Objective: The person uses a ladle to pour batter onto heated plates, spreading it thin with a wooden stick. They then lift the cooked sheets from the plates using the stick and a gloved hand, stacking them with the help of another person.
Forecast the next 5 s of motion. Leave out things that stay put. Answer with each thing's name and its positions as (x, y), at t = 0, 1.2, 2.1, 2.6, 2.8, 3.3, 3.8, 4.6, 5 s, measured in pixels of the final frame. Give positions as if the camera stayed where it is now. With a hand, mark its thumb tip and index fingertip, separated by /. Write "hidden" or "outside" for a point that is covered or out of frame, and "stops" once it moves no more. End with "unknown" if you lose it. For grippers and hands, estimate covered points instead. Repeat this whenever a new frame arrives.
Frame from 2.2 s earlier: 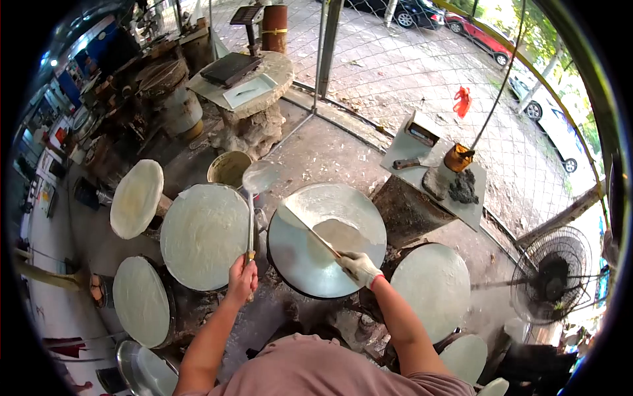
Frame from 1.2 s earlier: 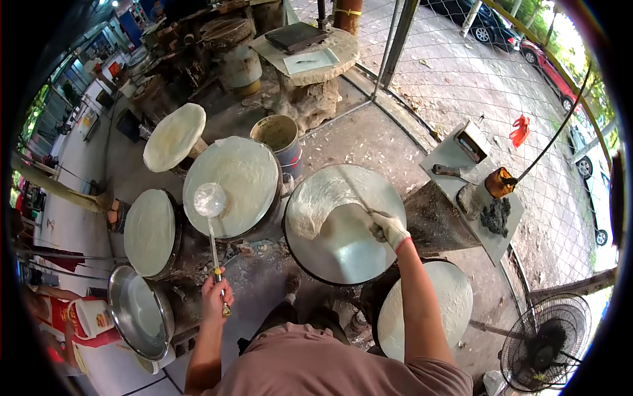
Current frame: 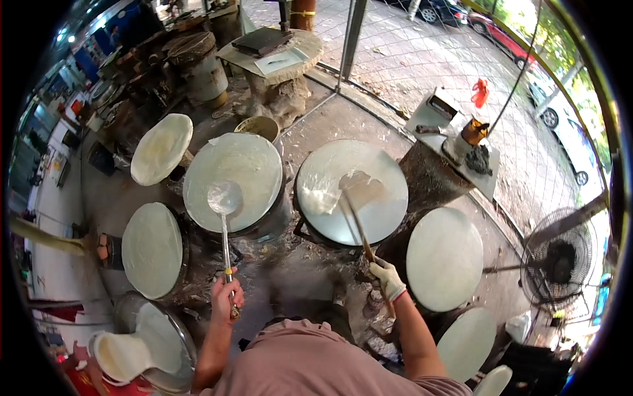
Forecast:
long-handled metal ladle: (225, 238) (178, 254) (291, 280) (324, 280) (317, 275) (293, 266) (289, 254) (298, 247) (309, 253)
flat wooden spreading stick: (364, 243) (310, 254) (362, 277) (393, 248) (382, 278) (391, 220) (380, 250) (388, 219) (373, 218)
left hand: (234, 283)/(236, 270) (177, 298)/(182, 292) (287, 327)/(294, 320) (319, 329)/(325, 320) (313, 324)/(318, 315) (284, 314)/(289, 306) (279, 300)/(283, 294) (293, 290)/(295, 284) (305, 291)/(307, 287)
right hand: (370, 267)/(367, 257) (299, 259)/(299, 259) (363, 292)/(361, 288) (394, 261)/(393, 257) (387, 293)/(385, 287) (394, 234)/(396, 228) (377, 270)/(383, 261) (389, 230)/(390, 225) (385, 235)/(382, 229)

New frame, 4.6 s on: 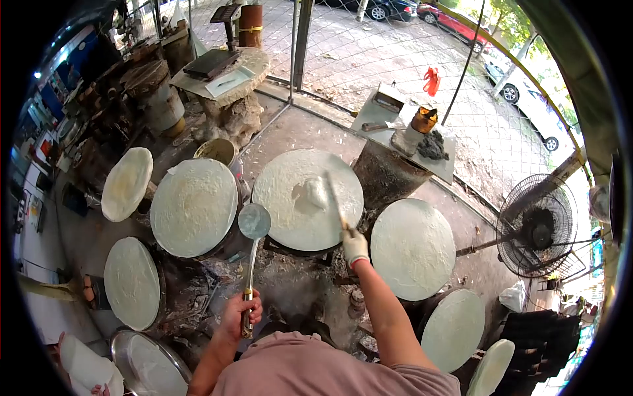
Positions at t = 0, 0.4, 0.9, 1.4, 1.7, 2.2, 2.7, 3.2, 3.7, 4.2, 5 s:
long-handled metal ladle: (252, 259) (265, 264) (276, 248) (279, 245) (264, 275) (171, 343) (116, 361) (109, 365) (110, 368) (107, 341) (112, 309)
flat wooden spreading stick: (343, 220) (327, 222) (351, 246) (343, 235) (330, 244) (251, 268) (139, 262) (108, 252) (84, 253) (147, 213) (223, 194)
thin round cooked sheet: (132, 283) (132, 283) (132, 283) (132, 283) (132, 283) (132, 283) (129, 287) (108, 282) (93, 282) (137, 249) (187, 208)
left hand: (254, 300)/(256, 295) (267, 301)/(269, 296) (288, 276)/(285, 279) (284, 286)/(286, 285) (272, 302)/(275, 303) (189, 359)/(191, 361) (129, 374)/(129, 372) (119, 375)/(119, 372) (119, 375)/(119, 373) (116, 353)/(116, 351) (119, 324)/(120, 321)
right hand: (345, 231)/(346, 225) (342, 236)/(339, 230) (357, 255)/(352, 249) (346, 250)/(345, 243) (341, 261)/(338, 254) (255, 288)/(255, 285) (134, 271)/(144, 268) (104, 251)/(105, 255) (80, 257)/(81, 258) (144, 228)/(147, 227) (216, 206)/(221, 205)

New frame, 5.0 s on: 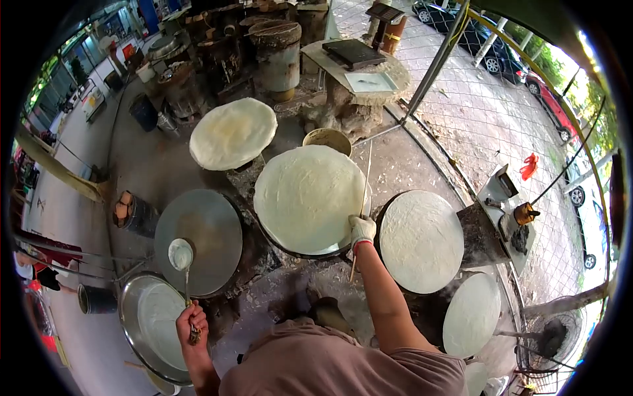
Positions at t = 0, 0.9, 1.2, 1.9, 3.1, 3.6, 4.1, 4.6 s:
long-handled metal ladle: (187, 285) (154, 313) (149, 312) (141, 302) (161, 337) (92, 329) (107, 336) (193, 297)
flat wooden spreading stick: (362, 208) (253, 125) (225, 86) (215, 156) (163, 317) (106, 322) (123, 313) (243, 265)
thin round cooked sheet: (310, 199) (243, 186) hidden hidden hidden hidden hidden hidden
thin round cooked sheet: hidden (265, 185) (246, 163) (230, 132) stops
left hand: (191, 305)/(194, 302) (161, 328)/(163, 324) (159, 327)/(160, 324) (152, 314)/(153, 311) (173, 348)/(174, 350) (106, 342)/(106, 343) (126, 354)/(125, 355) (213, 327)/(208, 328)
right hand: (351, 217)/(353, 217) (242, 147)/(249, 147) (224, 105)/(227, 102) (226, 152)/(225, 151) (163, 316)/(171, 318) (104, 321)/(107, 322) (129, 318)/(132, 320) (263, 285)/(260, 272)

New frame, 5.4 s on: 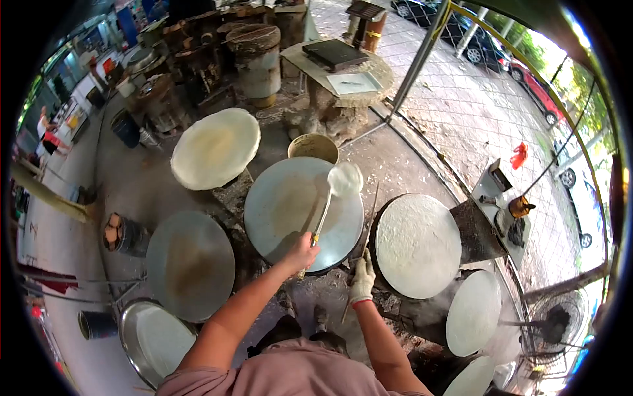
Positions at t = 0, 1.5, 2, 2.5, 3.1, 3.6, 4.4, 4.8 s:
long-handled metal ladle: (324, 213) (246, 196) (232, 220) (212, 220) (240, 253) (271, 289) (241, 297) (161, 292)
flat wooden spreading stick: (365, 247) (322, 214) (296, 209) (314, 192) (321, 236) (312, 230) (338, 267) (267, 279)
left hand: (320, 248)/(316, 244) (216, 224)/(224, 206) (205, 256)/(212, 235) (224, 261)/(224, 257) (252, 293)/(242, 286) (275, 336)/(267, 326) (241, 335)/(234, 327) (179, 340)/(180, 333)
right hand: (361, 259)/(364, 250) (322, 224)/(323, 220) (308, 221)/(306, 220) (322, 207)/(321, 205) (345, 234)/(343, 239) (330, 227)/(327, 228) (343, 281)/(342, 280) (263, 291)/(263, 288)

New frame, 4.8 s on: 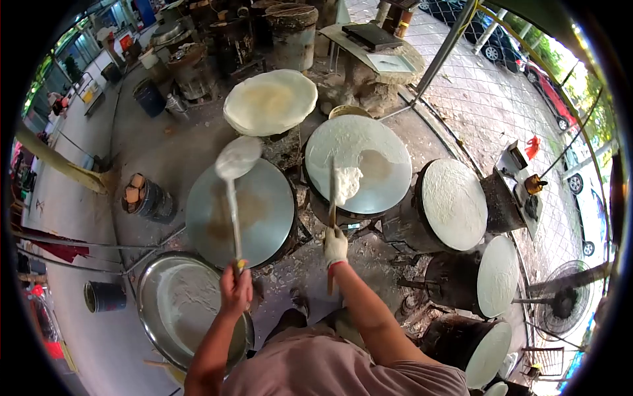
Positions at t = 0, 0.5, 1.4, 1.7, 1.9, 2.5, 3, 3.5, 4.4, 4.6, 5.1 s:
long-handled metal ladle: (234, 213) (200, 262) (350, 246) (380, 245) (380, 242) (335, 245) (342, 235) (364, 241) (374, 198) (380, 203) (320, 322)
flat wooden spreading stick: (332, 216) (337, 223) (401, 218) (413, 209) (406, 223) (405, 196) (396, 190) (404, 171) (410, 202) (394, 204) (377, 214)
left hand: (249, 271)/(250, 264) (216, 307)/(216, 298) (358, 298)/(357, 287) (390, 295)/(385, 287) (389, 291)/(384, 283) (339, 291)/(339, 284) (342, 278)/(343, 274) (367, 272)/(367, 276) (378, 225)/(375, 232) (387, 239)/(382, 243) (343, 319)/(348, 334)
right hand: (328, 228)/(326, 227) (330, 231)/(329, 230) (406, 237)/(403, 236) (419, 223)/(417, 224) (412, 234)/(409, 231) (410, 207)/(408, 199) (400, 200)/(397, 194) (409, 180)/(404, 179) (414, 214)/(409, 210) (397, 214)/(394, 208) (399, 237)/(393, 230)

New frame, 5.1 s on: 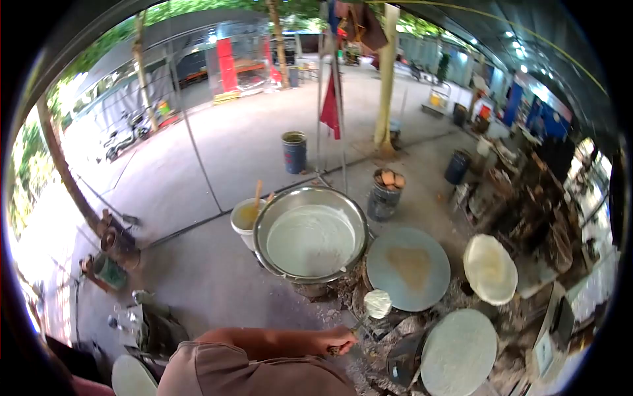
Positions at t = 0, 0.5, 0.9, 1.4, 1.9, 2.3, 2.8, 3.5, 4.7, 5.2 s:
long-handled metal ladle: (360, 323) (319, 317) (359, 293) (432, 254) (427, 256) (420, 239) (409, 228) (387, 218) (327, 220) (326, 230)
flat wooden spreading stick: (426, 373) (418, 356) (411, 342) (426, 310) (418, 292) (421, 274) (420, 272) (412, 260) (419, 267) (443, 267)
left hand: (359, 342)/(347, 345) (320, 335)/(311, 341) (354, 305)/(344, 308) (410, 267)/(410, 265) (404, 258)/(409, 254) (394, 242)/(404, 238) (383, 224)/(398, 221) (357, 219)/(370, 213) (324, 241)/(324, 242) (325, 251)/(324, 251)
right hand: (415, 387)/(417, 384) (380, 368)/(384, 362) (396, 357)/(404, 351) (418, 314)/(423, 314) (412, 294)/(413, 296) (417, 277)/(419, 278) (415, 274)/(417, 275) (413, 269)/(414, 269) (427, 271)/(424, 274) (444, 274)/(441, 279)

